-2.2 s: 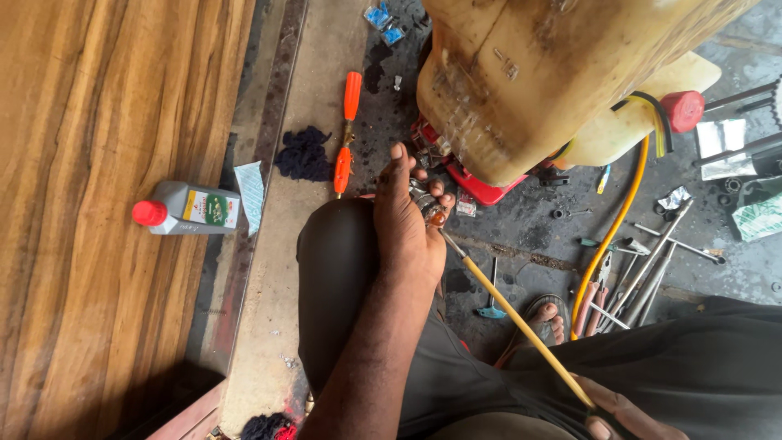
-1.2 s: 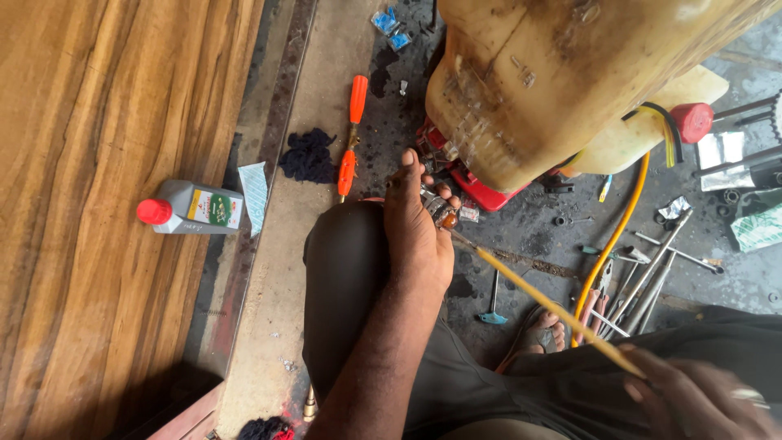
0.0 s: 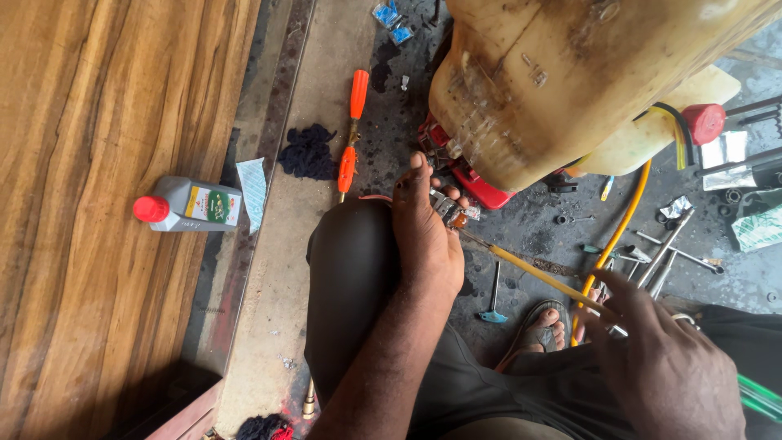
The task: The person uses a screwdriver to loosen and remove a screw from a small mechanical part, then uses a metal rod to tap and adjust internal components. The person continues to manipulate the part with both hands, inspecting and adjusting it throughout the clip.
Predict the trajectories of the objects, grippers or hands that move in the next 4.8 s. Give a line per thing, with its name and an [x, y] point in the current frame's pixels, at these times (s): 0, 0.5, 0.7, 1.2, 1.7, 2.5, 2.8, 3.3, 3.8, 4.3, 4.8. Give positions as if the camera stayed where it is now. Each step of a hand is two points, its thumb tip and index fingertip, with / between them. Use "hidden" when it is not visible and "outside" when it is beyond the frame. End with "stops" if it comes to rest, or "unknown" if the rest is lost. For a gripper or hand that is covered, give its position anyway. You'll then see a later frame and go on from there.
small metal carburetor with amber bulb: [446, 209] [447, 210] [442, 210] [450, 215] [449, 215] [447, 216] [448, 218] [450, 217] [452, 216] [462, 212] [462, 214]
long yellow screwdriver with green handle: [593, 306] [585, 311] [651, 340] [580, 348] [579, 368] [582, 364] [586, 364] [609, 344] [614, 302] [633, 281] [602, 263]
left hand: [415, 154]/[430, 173] [416, 155]/[431, 172] [415, 153]/[430, 175] [426, 155]/[439, 171] [427, 154]/[433, 169] [424, 157]/[432, 177] [431, 157]/[438, 182] [432, 157]/[439, 179] [453, 169]/[437, 177] [466, 184]/[435, 175] [463, 188]/[433, 180]
right hand: [592, 317]/[609, 297] [595, 334]/[595, 311] [609, 357]/[589, 335] [600, 411]/[607, 372] [611, 416]/[585, 372] [602, 431]/[592, 381] [635, 403]/[617, 384] [662, 391]/[672, 355] [661, 344]/[669, 316] [625, 314]/[660, 271] [627, 307]/[623, 269]

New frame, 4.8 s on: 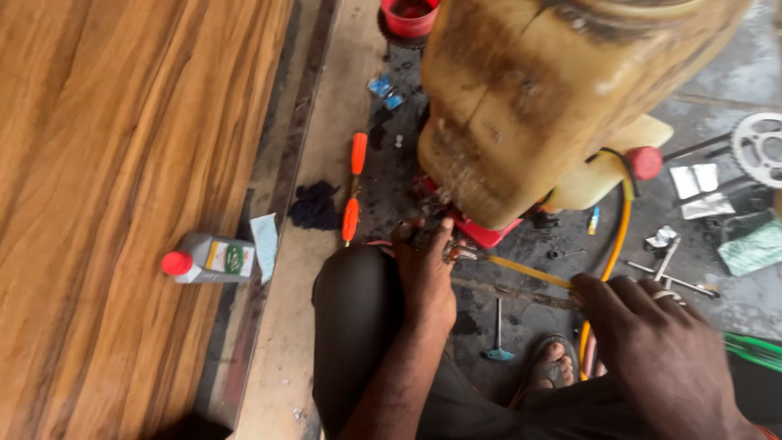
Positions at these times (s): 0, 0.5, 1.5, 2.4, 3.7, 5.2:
small metal carburetor with amber bulb: [447, 249] [443, 251] [504, 253] [531, 254] [548, 246] [545, 240]
long yellow screwdriver with green handle: [574, 286] [575, 281] [546, 312] stops
left hand: [446, 227]/[421, 222] [442, 223]/[422, 221] [517, 245]/[500, 234] [558, 260]/[537, 245] [570, 259]/[552, 239] [566, 256]/[550, 229]
right hand: [596, 322]/[587, 288] [573, 301]/[566, 269] [555, 252]/[543, 264] [570, 258]/[560, 263] [576, 252]/[566, 260] [575, 252]/[562, 256]

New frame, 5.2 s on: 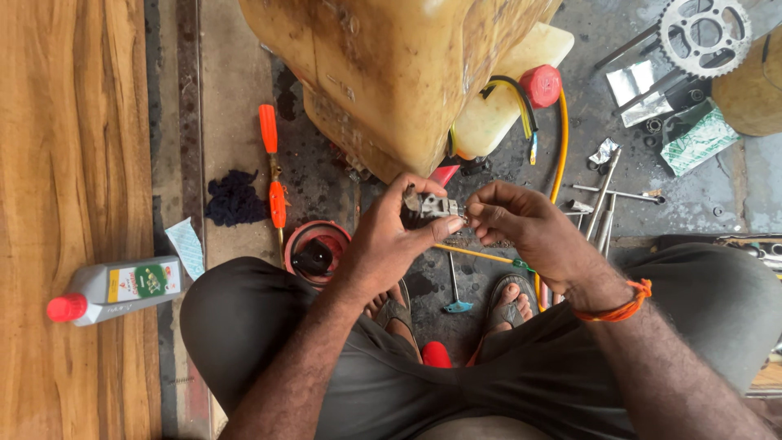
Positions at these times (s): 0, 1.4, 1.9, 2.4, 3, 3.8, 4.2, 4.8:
small metal carburetor with amber bulb: [434, 208] [376, 230] [389, 227] [406, 220] [419, 227] [416, 226] [414, 226] [411, 235]
left hand: [458, 223]/[439, 193] [397, 243]/[382, 214] [408, 244]/[393, 215] [413, 220]/[408, 203] [430, 219]/[420, 197] [426, 214]/[417, 198] [421, 210]/[414, 197] [419, 212]/[416, 211]
right hand: [476, 211]/[467, 216] [424, 227]/[415, 228] [436, 228]/[428, 229] [448, 216]/[439, 213] [445, 236]/[447, 221] [451, 234]/[456, 220] [452, 232]/[457, 214] [439, 250]/[439, 230]

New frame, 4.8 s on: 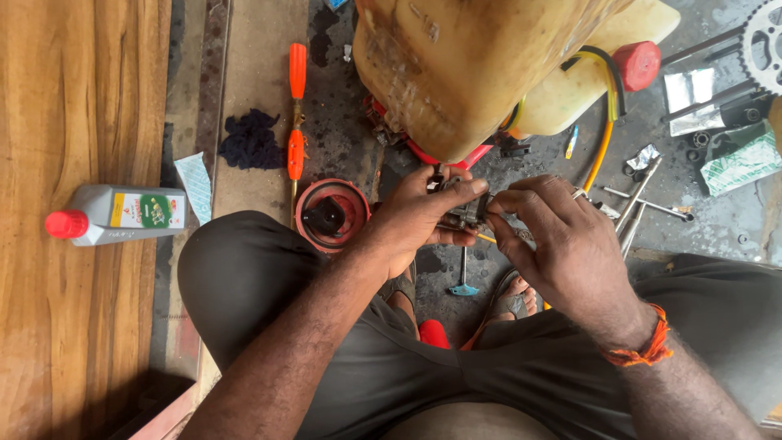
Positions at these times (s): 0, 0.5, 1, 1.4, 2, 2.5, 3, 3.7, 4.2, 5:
small metal carburetor with amber bulb: [459, 208] [460, 210] [462, 211] [462, 209] [463, 209] [464, 210] [463, 209] [470, 196] stops
left hand: [477, 184]/[468, 183] [475, 182]/[474, 193] [475, 182]/[474, 195] [475, 182]/[472, 198] [476, 182]/[473, 196] [475, 180]/[472, 192] [472, 180]/[472, 190] [470, 167]/[473, 168] stops
right hand: [495, 229]/[501, 207] [494, 229]/[494, 206] [492, 230]/[498, 205] [496, 230]/[497, 209] [492, 230]/[495, 207] [497, 231]/[495, 210] [495, 227]/[500, 205] [501, 213]/[500, 207] [507, 208]/[504, 201] [507, 206]/[504, 206]

